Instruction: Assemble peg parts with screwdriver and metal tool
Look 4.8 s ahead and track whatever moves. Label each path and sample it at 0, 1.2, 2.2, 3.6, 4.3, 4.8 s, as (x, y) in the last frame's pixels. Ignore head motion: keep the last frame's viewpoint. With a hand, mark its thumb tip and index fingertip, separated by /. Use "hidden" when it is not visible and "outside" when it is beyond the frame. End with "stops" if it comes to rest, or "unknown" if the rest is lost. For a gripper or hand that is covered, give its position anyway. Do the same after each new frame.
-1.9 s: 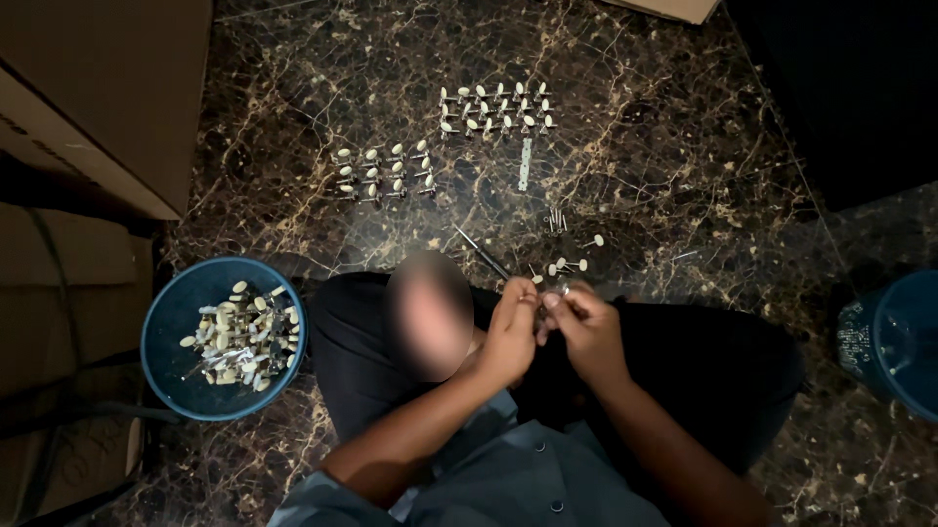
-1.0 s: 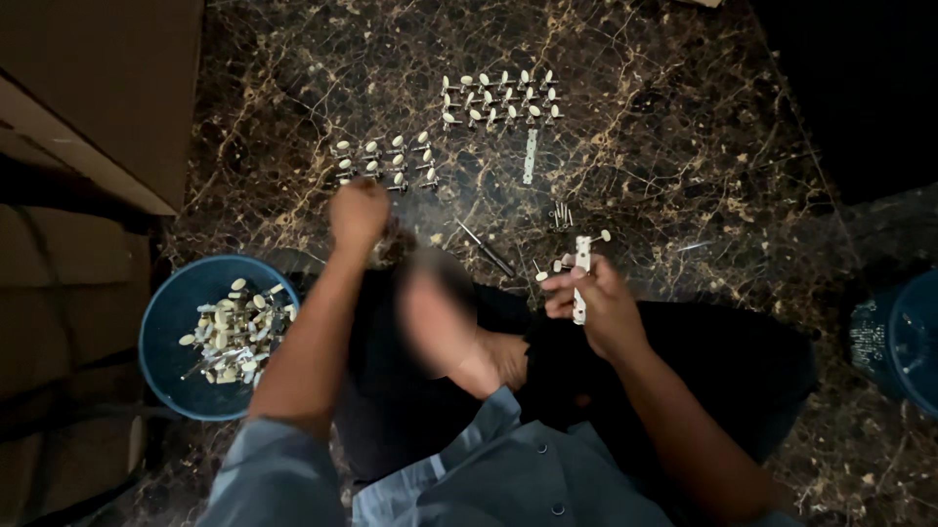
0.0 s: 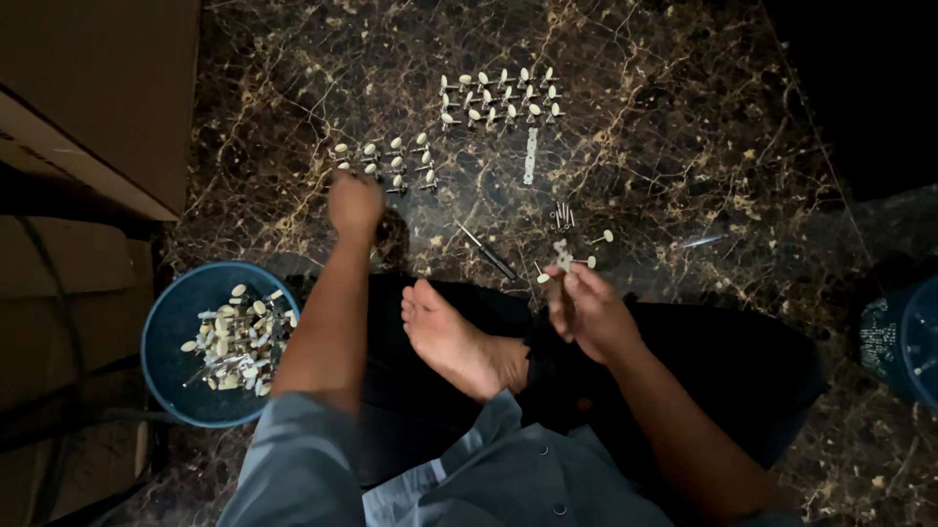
perforated metal tuner plate: (564, 278) (554, 274) (552, 269) (542, 273) (650, 245) (647, 242)
left hand: (364, 181)/(346, 178) (545, 289)/(527, 285) (546, 278)/(526, 279) (539, 285)/(521, 286) (534, 256)/(529, 261) (530, 248)/(528, 244)
right hand: (566, 278)/(552, 270) (563, 280)/(545, 282) (562, 278)/(547, 280) (551, 274)/(533, 296) (651, 241)/(639, 236) (645, 240)/(638, 235)

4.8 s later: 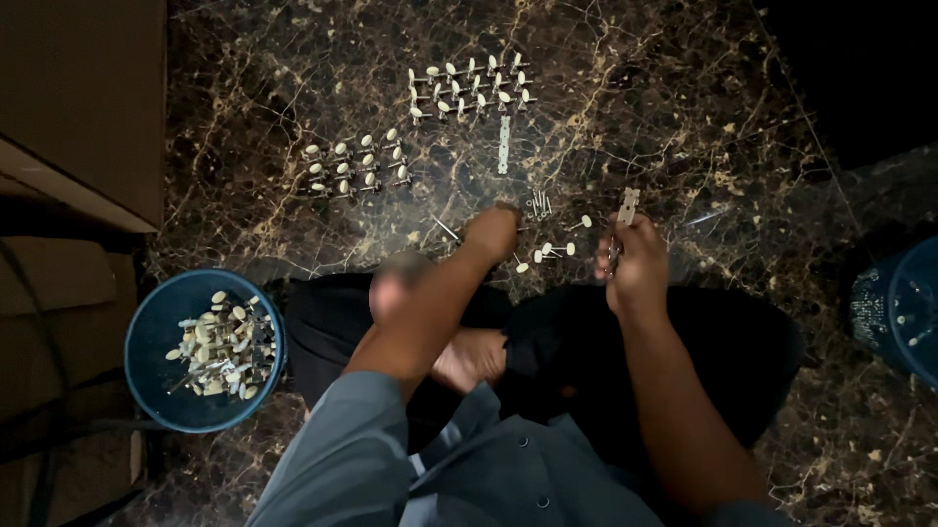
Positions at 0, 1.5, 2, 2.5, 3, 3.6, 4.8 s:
perforated metal tuner plate: (623, 227) (614, 228) (586, 232) (559, 250) (538, 259) (542, 258) (627, 217)
cream-headed tuning peg: (547, 249) hidden (541, 215) (537, 260) (533, 260) (530, 260) hidden
left hand: (512, 240)/(511, 235) (551, 251)/(550, 251) (545, 220)/(540, 216) (541, 271)/(533, 250) (528, 275)/(519, 270) (530, 271)/(518, 270) (521, 245)/(514, 249)
right hand: (620, 225)/(613, 221) (614, 220)/(606, 218) (591, 233)/(581, 229) (550, 254)/(548, 261) (540, 262)/(537, 277) (544, 264)/(535, 269) (621, 223)/(609, 223)

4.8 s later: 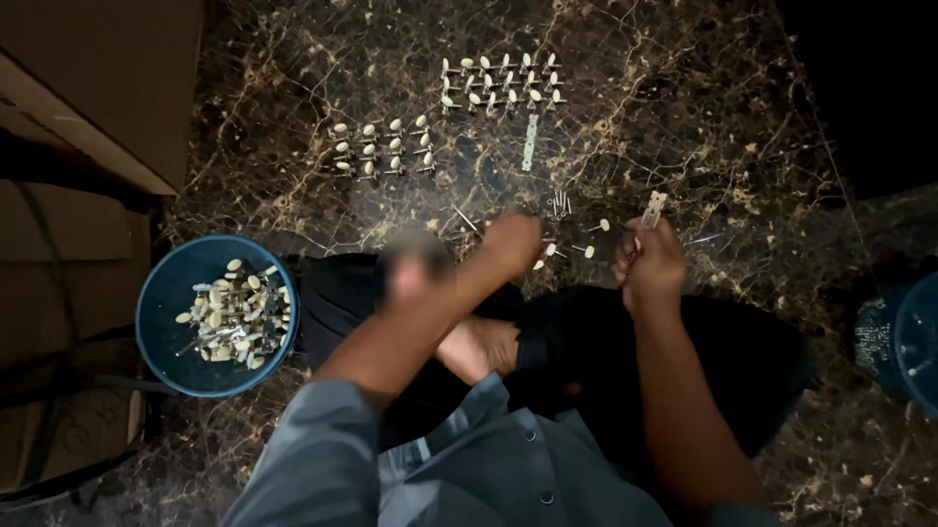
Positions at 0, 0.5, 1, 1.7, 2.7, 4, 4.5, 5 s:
perforated metal tuner plate: (648, 222) (651, 233) (648, 234) (607, 230) (565, 247) (560, 242) (560, 262) (565, 254)
cream-headed tuning peg: (588, 252) (588, 252) (587, 239) (585, 219) (544, 251) (548, 248) (556, 250) (553, 257)
left hand: (537, 242)/(529, 246) (544, 259)/(536, 256) (589, 259)/(590, 260) (578, 220)/(587, 209) (539, 266)/(523, 268) (549, 256)/(538, 251) (557, 259)/(545, 257) (553, 265)/(544, 256)
right hand: (641, 227)/(629, 227) (649, 229)/(639, 225) (643, 231)/(634, 228) (592, 231)/(586, 237) (568, 251)/(550, 255) (567, 243)/(543, 273) (569, 258)/(566, 277) (570, 257)/(553, 269)

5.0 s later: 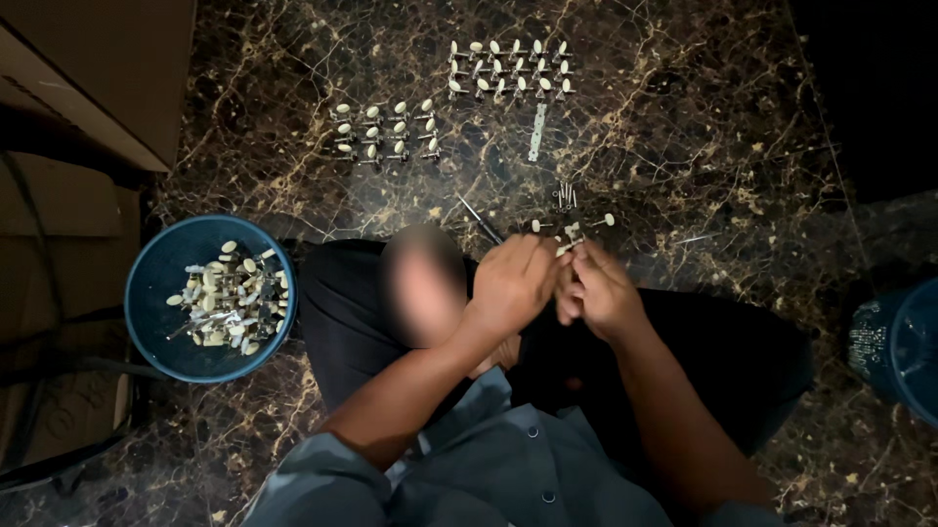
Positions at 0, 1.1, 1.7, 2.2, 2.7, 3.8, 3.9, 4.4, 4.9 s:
perforated metal tuner plate: (573, 246) (564, 259) (566, 254) (534, 279) (478, 267) (498, 258) (499, 259) (513, 255) (512, 256)
black-handled screwdriver: (482, 222) (482, 222) (482, 222) (482, 222) (482, 222) (547, 219) (546, 240) (528, 266) (525, 267)
cream-headed tuning peg: (564, 249) (555, 257) (548, 246) (512, 262) (461, 262) (484, 251) (484, 252) (498, 249) (499, 248)
left hand: (563, 257)/(554, 247) (557, 264)/(554, 243) (548, 250)/(551, 234) (529, 276)/(543, 271) (478, 263)/(496, 269) (501, 263)/(509, 261) (499, 263)/(511, 265) (516, 267)/(516, 280) (513, 261)/(511, 273)
right hand: (578, 250)/(560, 261) (566, 265)/(557, 269) (561, 277)/(569, 255) (531, 275)/(534, 275) (548, 277)/(539, 257) (548, 220)/(541, 235) (544, 237)/(544, 253) (521, 263)/(526, 271) (520, 263)/(525, 274)

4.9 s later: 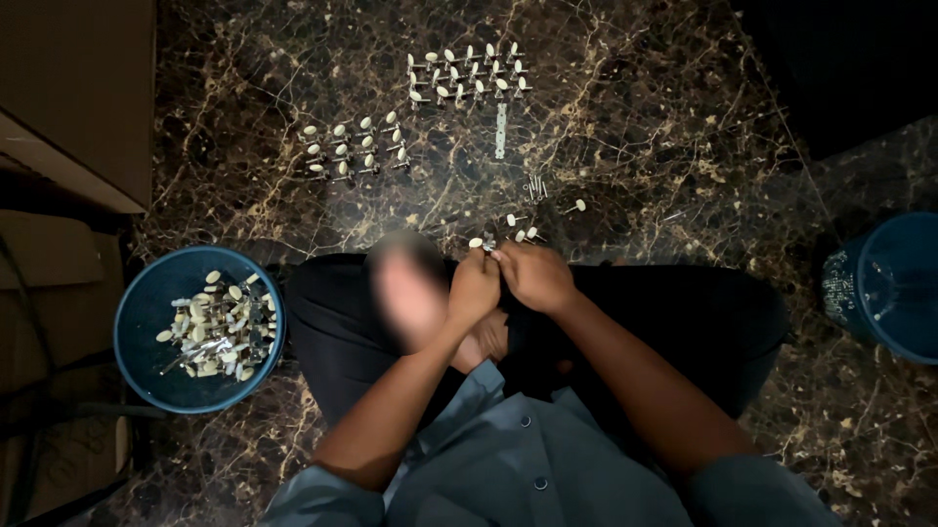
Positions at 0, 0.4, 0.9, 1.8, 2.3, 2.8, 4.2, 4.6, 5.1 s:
perforated metal tuner plate: (490, 249) (490, 247) (485, 243) (486, 233) (508, 257) (485, 247) (476, 175) stops
perforated metal tuner plate: (500, 130) (500, 130) (500, 130) (500, 130) (500, 130) (500, 130) hidden (497, 154) (508, 219)
black-handled screwdriver: (500, 255) (500, 253) (500, 252) (521, 237) (534, 228) (520, 213) (504, 110) hidden hidden
cream-headed tuning peg: (476, 243) (478, 237) (471, 234) (470, 229) (501, 243) (471, 221) (470, 215) (475, 204) (485, 199)
left hand: (491, 254)/(491, 266) (494, 250)/(494, 269) (486, 248)/(487, 260) (484, 235)/(493, 254) (512, 253)/(514, 257) (481, 221)/(487, 220) (476, 223)/(472, 209) (478, 207)/(476, 199) (491, 209)/(485, 197)
right hand: (496, 254)/(504, 264) (495, 252)/(505, 267) (496, 250)/(506, 260) (502, 243)/(508, 258) (515, 238)/(508, 239) (495, 213)/(495, 219) (501, 135)/(512, 142) (498, 161)/(500, 172) (511, 224)/(502, 222)

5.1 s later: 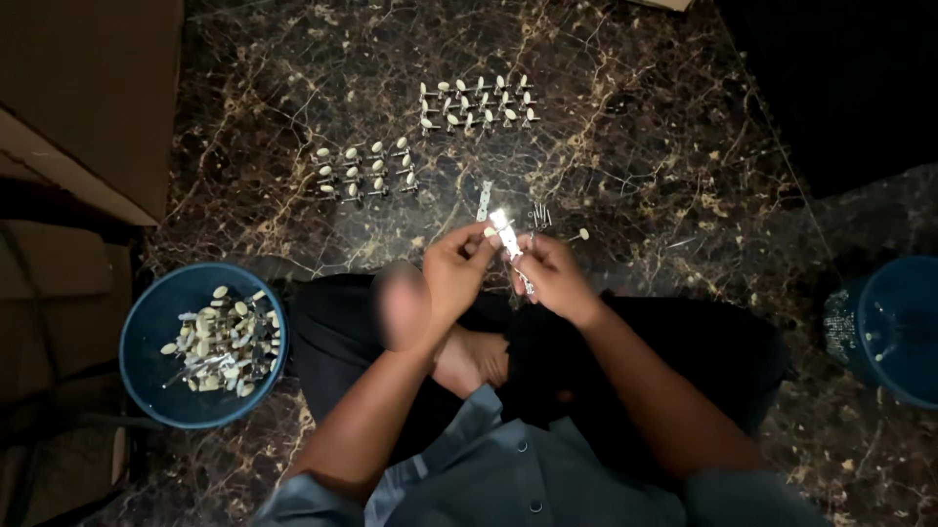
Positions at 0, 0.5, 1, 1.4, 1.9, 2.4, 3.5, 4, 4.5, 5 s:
perforated metal tuner plate: (513, 252) (523, 262) (521, 256) (520, 251) (521, 241) (524, 239) (533, 240) (500, 240) (505, 253) (501, 259)
black-handled screwdriver: hidden hidden hidden hidden hidden (571, 232) (574, 255) (544, 250) (516, 261) (509, 268)
cream-headed tuning peg: (491, 231) (497, 239) (497, 238) (509, 242) (512, 237) (515, 237) (512, 243) (478, 241) (484, 249) (482, 255)
left hand: (497, 241)/(491, 229) (498, 247)/(498, 236) (502, 239)/(499, 236) (516, 248)/(492, 256) (521, 246)/(497, 254) (523, 246)/(501, 253) (529, 247)/(538, 231) (496, 235)/(515, 237) (496, 254)/(516, 278) (497, 263)/(507, 280)
right hand: (516, 257)/(507, 254) (524, 263)/(515, 260) (526, 259)/(516, 264) (526, 266)/(511, 264) (527, 237)/(520, 261) (532, 229)/(524, 258) (540, 242)/(525, 261) (543, 246)/(522, 262) (522, 269)/(528, 273) (515, 277)/(519, 280)

